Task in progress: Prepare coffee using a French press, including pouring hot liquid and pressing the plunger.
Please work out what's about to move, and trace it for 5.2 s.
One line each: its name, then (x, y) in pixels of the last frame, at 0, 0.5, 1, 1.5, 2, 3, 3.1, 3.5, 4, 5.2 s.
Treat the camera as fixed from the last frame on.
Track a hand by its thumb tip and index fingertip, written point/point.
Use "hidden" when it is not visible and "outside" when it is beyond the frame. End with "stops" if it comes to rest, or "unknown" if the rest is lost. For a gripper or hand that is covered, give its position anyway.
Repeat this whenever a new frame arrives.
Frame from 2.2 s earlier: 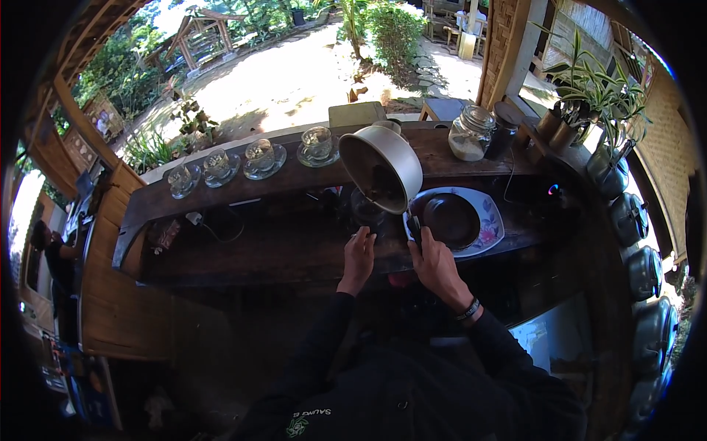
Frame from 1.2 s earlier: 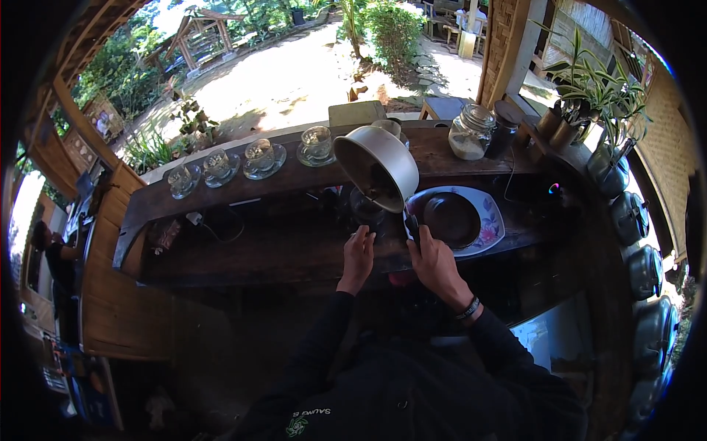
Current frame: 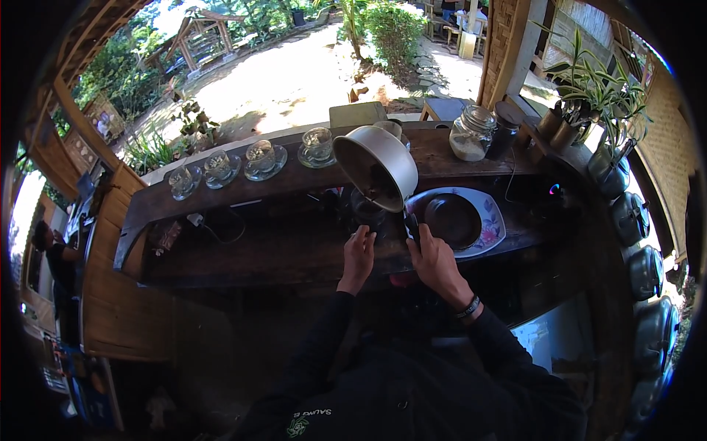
metal saucepan with black handle: (376, 168) (375, 168) (380, 167) (395, 163) (415, 154) (457, 213) (467, 223) (528, 274) (577, 381) outside
left hand: (373, 234)/(369, 232) (373, 234)/(369, 232) (372, 234)/(368, 231) (370, 228)/(365, 226) (370, 227)/(365, 225) (425, 279)/(437, 281) (435, 285)/(445, 286) (482, 320)/(487, 320) (526, 392)/(526, 393) outside
right hand: (410, 242)/(421, 234) (410, 243)/(420, 234) (412, 241)/(420, 235) (413, 236)/(414, 237) (425, 229)/(420, 232) (446, 275)/(434, 285) (453, 282)/(440, 292) (493, 321)/(478, 327) (531, 398)/(521, 395) outside

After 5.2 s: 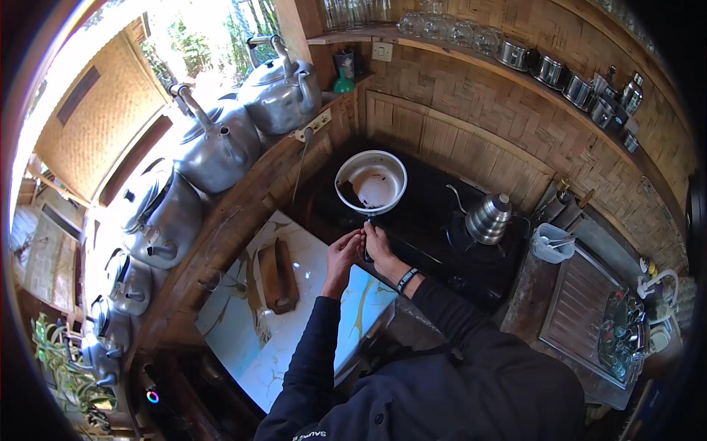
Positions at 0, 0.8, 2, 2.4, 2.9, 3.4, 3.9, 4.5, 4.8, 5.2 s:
metal saucepan with black handle: (371, 182) (367, 164) (365, 164) (366, 166) (366, 166) (366, 166) hidden hidden hidden hidden
left hand: (352, 238)/(357, 233) (347, 200)/(348, 197) (339, 203)/(340, 200) (331, 228)/(336, 229) (296, 399)/(303, 404) outside outside outside stops
right hand: (361, 224)/(355, 236) (355, 188)/(349, 200) (353, 183)/(346, 197) (368, 204)/(356, 217) (337, 309)/(337, 307) (309, 379)/(307, 378) outside outside outside outside

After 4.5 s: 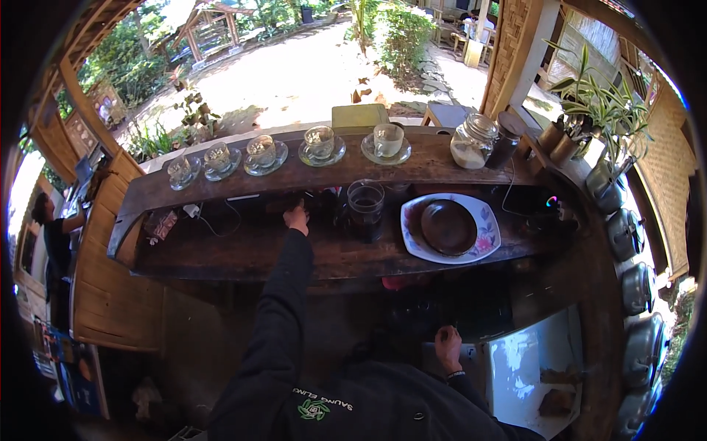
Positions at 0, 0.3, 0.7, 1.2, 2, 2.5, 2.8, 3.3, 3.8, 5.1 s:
black French press lid with plunger: (320, 203) (320, 203) (315, 210) (301, 225) (365, 180) (366, 190) (366, 186) (366, 185) (364, 191) (362, 197)
left hand: (303, 199)/(302, 201) (307, 199)/(303, 199) (308, 202)/(301, 201) (290, 216)/(291, 217) (360, 189)/(361, 180) (380, 210)/(364, 176) (380, 199)/(368, 169) (379, 197)/(366, 172) (379, 204)/(365, 180) (374, 208)/(367, 185)
right hand: (441, 332)/(443, 332) (440, 316)/(441, 316) (437, 296)/(440, 295) (420, 286)/(421, 283) (360, 177)/(359, 154) (367, 166)/(363, 150) (367, 163)/(363, 148) (366, 160)/(364, 147) (362, 168)/(360, 155) (363, 182)/(362, 170)

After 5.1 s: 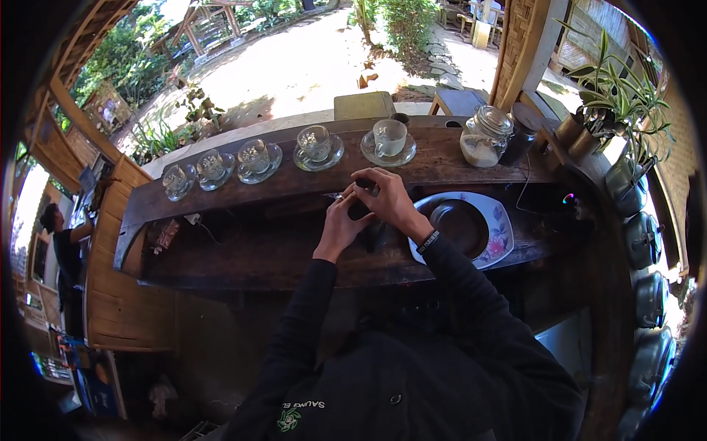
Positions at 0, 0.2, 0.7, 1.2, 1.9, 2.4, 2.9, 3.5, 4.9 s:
glass French press carafe: (371, 232) (371, 232) (371, 232) (371, 232) (371, 232) (371, 232) (368, 221) (364, 219) (403, 182)
black French press lid with plunger: (360, 205) (361, 205) (360, 206) (359, 205) (361, 203) (365, 201) (365, 201) (367, 202) (416, 162)
left hand: (374, 216)/(365, 191) (373, 216)/(365, 192) (371, 216)/(362, 189) (371, 215)/(354, 184) (371, 215)/(354, 183) (381, 215)/(354, 186) (381, 214)/(351, 187) (353, 249)/(358, 247) (394, 222)/(403, 220)
right hand: (360, 189)/(358, 176) (361, 192)/(358, 178) (363, 199)/(363, 186) (363, 204)/(363, 189) (365, 204)/(364, 189) (374, 249)/(382, 245) (372, 235)/(376, 237) (376, 223)/(375, 233) (430, 188)/(425, 202)

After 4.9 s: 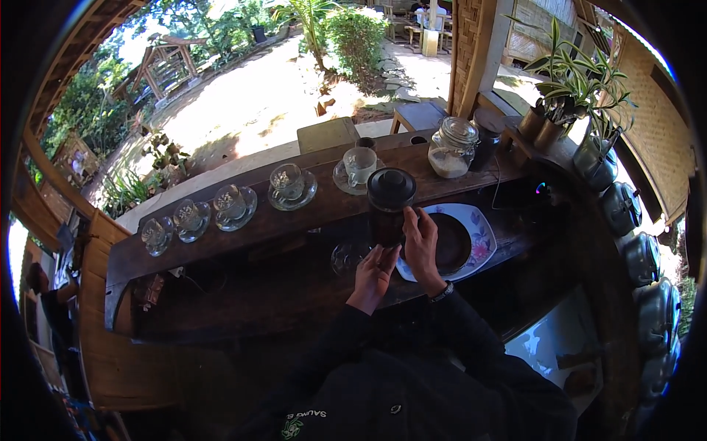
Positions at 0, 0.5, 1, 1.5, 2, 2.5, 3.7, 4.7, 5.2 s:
glass French press carafe: (388, 215) (393, 171) (388, 167) (389, 169) (391, 170) (393, 169) (397, 167) (398, 161) (397, 159)
black French press lid with plunger: (391, 186) (393, 139) (384, 136) (381, 137) (378, 141) (377, 142) (375, 145) stops
left hand: (378, 247)/(386, 244) (392, 206)/(398, 208) (395, 202)/(401, 204) (402, 203)/(411, 205) (407, 203)/(417, 204) (414, 202)/(423, 202) (426, 195)/(436, 193) (430, 186)/(438, 183) (431, 182)/(438, 177)
right hand: (409, 209)/(406, 223) (412, 155)/(413, 171) (405, 146)/(405, 156) (402, 144)/(401, 155) (399, 142)/(403, 154) (398, 140)/(406, 154) (384, 129)/(402, 149) (376, 129)/(397, 140) (372, 127)/(393, 139)

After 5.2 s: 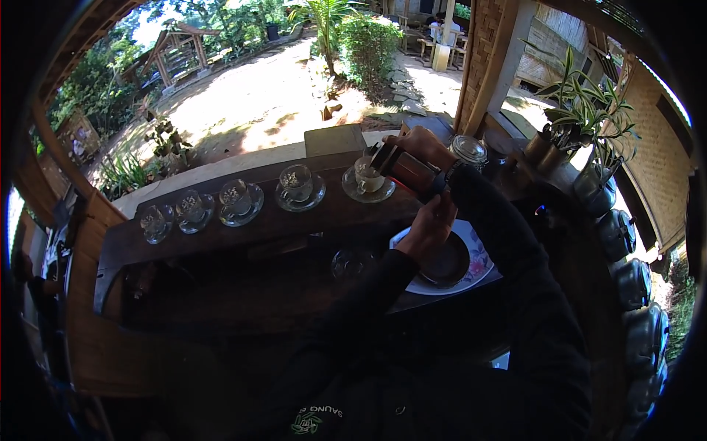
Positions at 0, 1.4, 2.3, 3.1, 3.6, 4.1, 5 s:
glass French press carafe: (411, 172) (407, 168) (405, 166) (403, 165) (404, 165) (410, 172) (407, 192)
black French press lid with plunger: (381, 155) (378, 155) (376, 154) (374, 155) (374, 155) (384, 152) (401, 156)
left hand: (436, 197)/(444, 193) (440, 189)/(445, 187) (441, 183)/(447, 181) (444, 182)/(447, 179) (443, 182)/(445, 180) (434, 199)/(444, 197) (407, 225)/(414, 225)
right hand: (385, 138)/(403, 152) (380, 141)/(399, 145) (378, 140)/(394, 144) (377, 141)/(391, 144) (377, 140)/(393, 143) (392, 139)/(406, 151) (427, 153)/(419, 171)

